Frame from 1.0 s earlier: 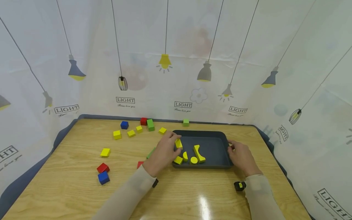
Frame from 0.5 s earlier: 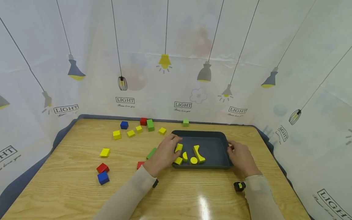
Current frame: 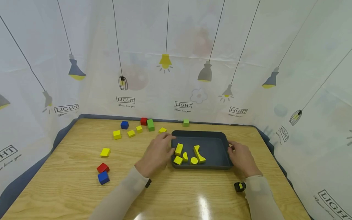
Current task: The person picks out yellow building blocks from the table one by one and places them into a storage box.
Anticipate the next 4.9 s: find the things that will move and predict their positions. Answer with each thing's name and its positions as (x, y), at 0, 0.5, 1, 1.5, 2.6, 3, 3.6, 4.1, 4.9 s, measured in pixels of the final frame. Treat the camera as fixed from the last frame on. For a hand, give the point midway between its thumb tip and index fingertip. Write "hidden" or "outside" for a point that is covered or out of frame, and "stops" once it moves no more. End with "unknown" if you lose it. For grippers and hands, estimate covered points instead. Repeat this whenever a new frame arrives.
flat yellow square block: (106, 152) (106, 152) (106, 152) hidden (113, 152) (114, 153) (116, 152) (121, 149) (163, 143)
left hand: (176, 142) (156, 142) (142, 144) (126, 148) (119, 150) (121, 150) (122, 151) (127, 148) (167, 141)

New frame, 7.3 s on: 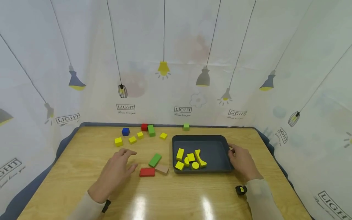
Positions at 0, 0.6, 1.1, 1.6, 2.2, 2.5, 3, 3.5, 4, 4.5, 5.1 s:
large yellow cube: (119, 142) (119, 143) (121, 148) (136, 147) (164, 145) (175, 142) (181, 142) stops
left hand: (140, 156) (126, 144) (126, 148) (142, 147) (168, 145) (178, 142) (183, 141) (182, 140) (168, 136) (152, 135) (141, 136)

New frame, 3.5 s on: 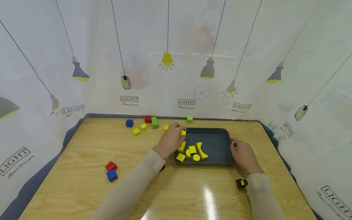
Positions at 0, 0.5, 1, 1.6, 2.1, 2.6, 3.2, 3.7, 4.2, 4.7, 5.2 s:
small yellow square block: (136, 131) (136, 131) (136, 131) hidden hidden (139, 135) (140, 135) (146, 133) (160, 133) (178, 133) (190, 137)
left hand: (185, 133) (171, 129) (155, 128) (144, 128) (141, 131) (142, 133) (142, 132) (148, 132) (162, 132) (180, 132) (190, 137)

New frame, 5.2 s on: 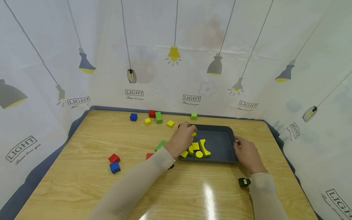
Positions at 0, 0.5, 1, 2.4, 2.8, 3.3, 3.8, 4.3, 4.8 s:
small yellow cube: (148, 122) (148, 122) (148, 122) hidden hidden (152, 127) (160, 128) (167, 128) (183, 131)
left hand: (194, 133) (193, 133) (182, 127) (154, 125) (154, 126) (154, 126) (160, 127) (171, 128) (186, 130)

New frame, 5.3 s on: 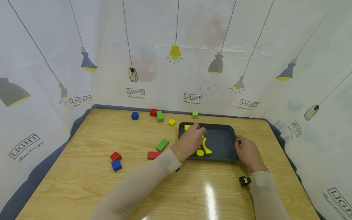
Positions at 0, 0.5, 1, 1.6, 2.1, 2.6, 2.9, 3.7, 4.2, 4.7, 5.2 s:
small yellow cube: (202, 137) (212, 146) stops
left hand: (203, 136) (211, 140) (204, 136) (193, 125) (181, 121) (178, 122) (177, 123) (175, 125) stops

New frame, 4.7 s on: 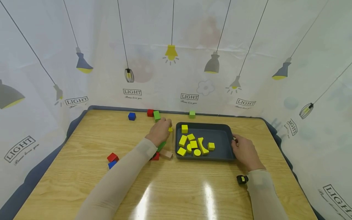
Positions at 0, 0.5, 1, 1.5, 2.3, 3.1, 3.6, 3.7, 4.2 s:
small yellow square block: (171, 129) (170, 128) (170, 124) (179, 126) (201, 143) (219, 153) (219, 154) (219, 154) (215, 154)
left hand: (171, 128) (171, 127) (173, 124) (181, 126) (202, 142) (219, 152) stops

